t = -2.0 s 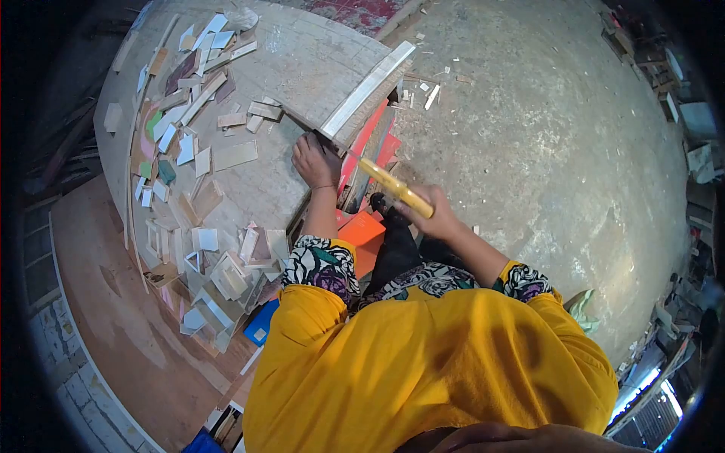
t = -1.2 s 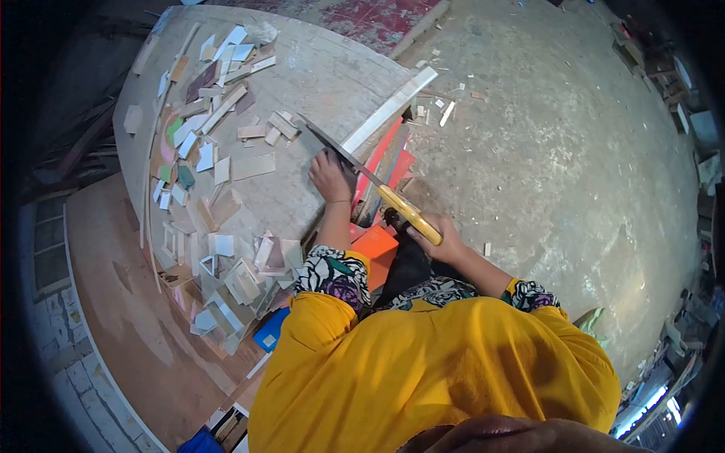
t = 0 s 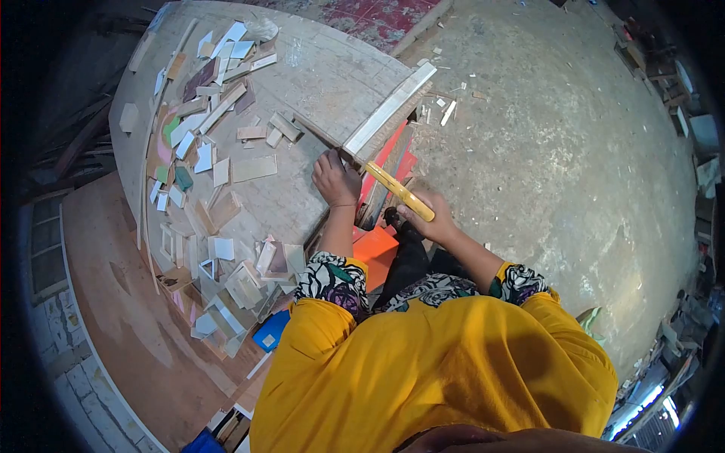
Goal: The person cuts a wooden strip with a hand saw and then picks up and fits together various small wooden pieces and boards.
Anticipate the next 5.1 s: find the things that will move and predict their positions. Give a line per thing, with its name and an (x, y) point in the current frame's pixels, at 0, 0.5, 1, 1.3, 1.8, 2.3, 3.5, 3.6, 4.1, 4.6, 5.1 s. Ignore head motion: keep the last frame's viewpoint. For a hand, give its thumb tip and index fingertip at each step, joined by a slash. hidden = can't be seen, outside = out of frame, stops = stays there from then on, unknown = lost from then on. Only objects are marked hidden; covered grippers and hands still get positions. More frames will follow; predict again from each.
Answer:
hand saw with yellow handle: (365, 165) (356, 169) (395, 192) (419, 208) (352, 152) (354, 153) (336, 154) (347, 158) (369, 176) (392, 190) (354, 167)
right hand: (400, 211)/(408, 208) (393, 215)/(403, 209) (434, 246)/(436, 244) (461, 256)/(464, 255) (393, 195)/(396, 194) (393, 192)/(398, 191) (373, 194)/(383, 194) (385, 205)/(389, 200) (412, 227)/(412, 221) (433, 237)/(443, 236) (393, 211)/(395, 207)

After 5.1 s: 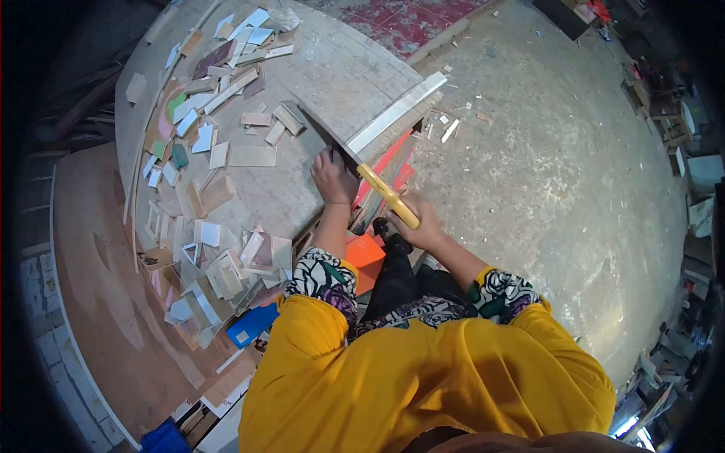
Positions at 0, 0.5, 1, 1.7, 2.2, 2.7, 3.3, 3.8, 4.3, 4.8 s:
hand saw with yellow handle: (357, 165) (372, 177) (376, 182) (367, 172) (371, 177) (386, 192) (374, 177) (386, 189) (383, 196) (364, 174)
long pale wooden strip: (395, 113) (395, 112) (394, 111) (391, 109) (390, 109) (388, 108) (393, 109) (382, 102) (387, 108) (393, 111)
right hand: (390, 214)/(392, 211) (399, 232)/(400, 226) (404, 235)/(405, 228) (401, 226)/(402, 220) (402, 228)/(409, 224) (419, 245)/(423, 245) (411, 234)/(419, 235) (420, 246)/(429, 248) (417, 260)/(420, 246) (394, 226)/(396, 219)

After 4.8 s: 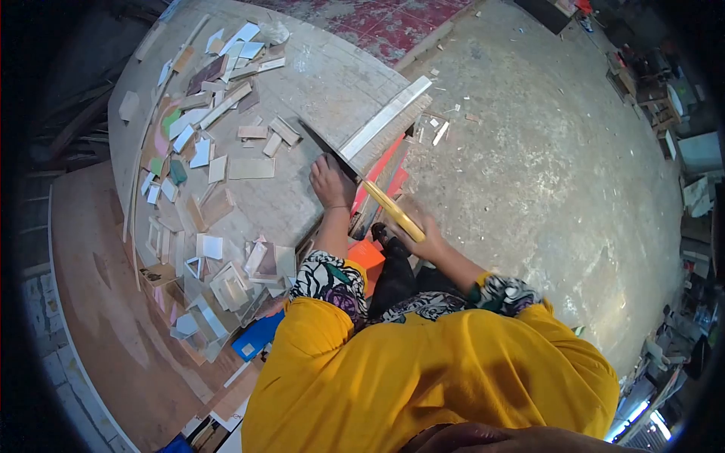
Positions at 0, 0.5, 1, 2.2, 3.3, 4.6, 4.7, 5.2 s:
hand saw with yellow handle: (361, 179) (383, 200) (380, 148) (289, 83) (267, 78) stops
short wooden block: hidden hidden (335, 159) (268, 165) (247, 125) (285, 157) (290, 165) (299, 170)
short pale wooden block: hidden hidden hidden (272, 162) (263, 127) (323, 143) (323, 143) (323, 150)
left hand: (341, 169)/(332, 157) (336, 164)/(327, 151) (338, 163)/(328, 151) (244, 165)/(254, 155) (244, 131)/(238, 120) (267, 158)/(279, 147) (272, 165)/(284, 155) (288, 168)/(296, 162)
right hand: (393, 228)/(395, 221) (416, 249)/(412, 237) (424, 200)/(423, 189) (335, 119)/(328, 108) (268, 112)/(264, 116) (337, 140)/(333, 135) stops

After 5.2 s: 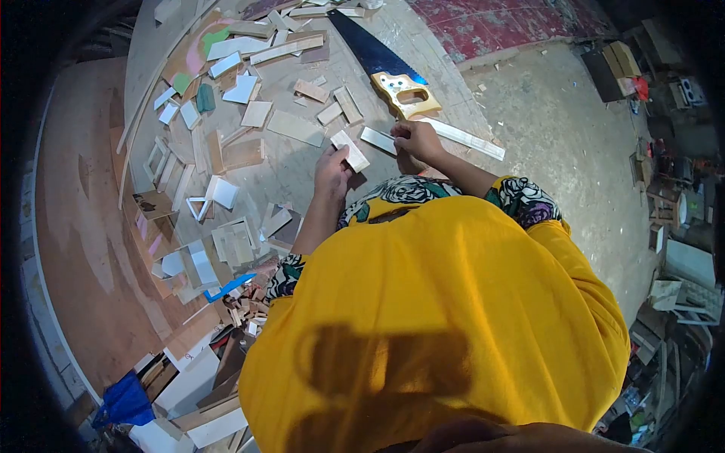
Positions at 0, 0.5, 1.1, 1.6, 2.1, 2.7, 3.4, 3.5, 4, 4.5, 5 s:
short wooden block: (350, 151) (363, 149) (358, 145) (347, 137) (342, 130) (339, 148) (337, 145) (335, 145) (332, 136) (334, 130) (334, 129)
short pale wooden block: (379, 140) (379, 140) (379, 140) (379, 140) (379, 140) (374, 138) (353, 135) (349, 134) (345, 126) (357, 114) (351, 118)
left hand: (341, 146)/(348, 141) (361, 145)/(365, 136) (352, 138)/(361, 131) (340, 130)/(347, 125) (336, 129)/(337, 122) (336, 140)/(337, 137) (343, 128)/(340, 124) (339, 127)/(337, 124) (339, 122)/(332, 116) (333, 118)/(334, 109) (332, 116)/(333, 108)
right hand: (398, 141)/(396, 134) (371, 142)/(363, 128) (373, 161)/(361, 118) (367, 153)/(359, 131) (372, 133)/(371, 128) (388, 151)/(392, 140) (373, 136)/(373, 135) (373, 134)/(372, 131) (367, 125)/(366, 113) (365, 124)/(367, 121) (357, 128)/(364, 128)

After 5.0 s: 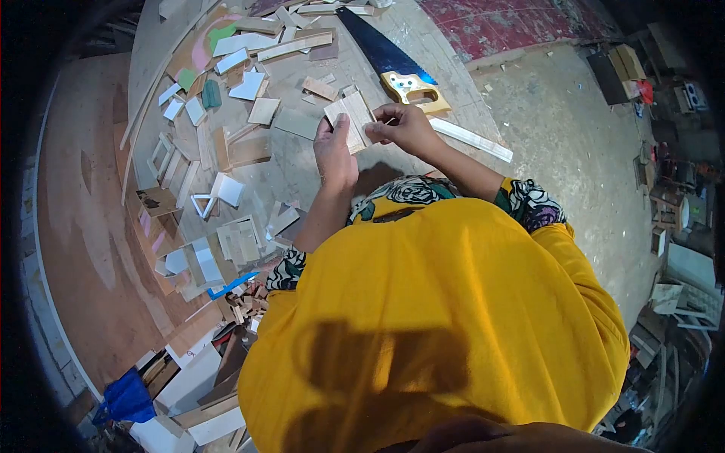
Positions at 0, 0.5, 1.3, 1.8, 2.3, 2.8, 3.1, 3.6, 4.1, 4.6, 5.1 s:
long pale wooden strip: (470, 139) (470, 139) (462, 130) (411, 145) (283, 80) (293, 78) stops
short wooden block: (344, 128) (339, 133) (318, 171) (322, 169) (291, 134) (292, 117) (287, 113) (295, 120) stops
short pale wooden block: (361, 118) (354, 125) (328, 160) (333, 155) (302, 120) (303, 105) stops
long white board: (244, 43) (244, 43) (244, 43) (244, 43) (244, 43) (244, 43) (244, 43) (250, 46) (277, 46) (313, 113) (372, 115)
brown wooden slat: hidden hidden hidden (257, 22) (257, 22) (247, 21) (244, 32) (252, 28) stops
left hand: (342, 115)/(344, 107) (344, 122)/(342, 115) (318, 162)/(311, 158) (320, 159)/(313, 156) (291, 126)/(284, 124) (285, 106)/(284, 108) (281, 104)/(272, 104) (294, 116)/(277, 111) (299, 88)/(273, 86) (278, 122)/(276, 118) (386, 130)/(356, 117)
right hand: (368, 128)/(374, 128) (366, 118)/(370, 119) (422, 109)/(427, 94) (441, 137)/(428, 128) (313, 84)/(307, 73) (259, 49)/(258, 38) (263, 47)/(262, 42) (267, 39)/(268, 32) (312, 43)/(305, 46) (360, 95)/(364, 99) (361, 92)/(362, 94)

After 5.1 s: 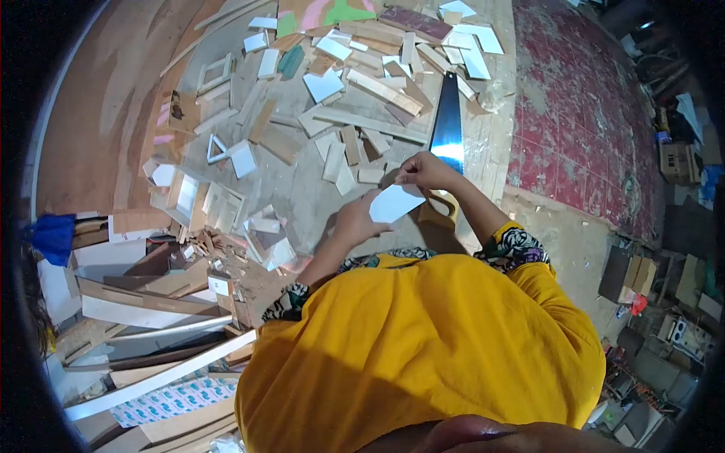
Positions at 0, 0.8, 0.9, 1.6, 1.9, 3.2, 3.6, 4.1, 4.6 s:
long white board: (394, 204) (335, 150) (333, 151) (324, 142) (325, 136) (366, 232) (373, 234) (366, 244) (359, 253)
brown wooden slat: (372, 33) (356, 37) (350, 51) (339, 96) stops
light plywood rectangle: hidden (373, 33) (373, 33) (375, 37) (376, 39) (380, 208) (393, 220) (386, 250) (389, 258)
left hand: (393, 229)/(381, 196) (334, 134)/(331, 128) (332, 132)/(333, 127) (320, 129)/(321, 119) (321, 128)/(319, 115) (367, 208)/(379, 181) (360, 201)/(406, 204) (349, 227)/(402, 230) (359, 254)/(401, 248)
right hand: (402, 180)/(401, 181) (378, 47)/(378, 40) (375, 62)/(373, 55) (389, 51)/(393, 47) (393, 42)/(393, 41) (394, 240)/(390, 162) (386, 254)/(430, 173) (374, 269)/(432, 214) (405, 240)/(435, 196)

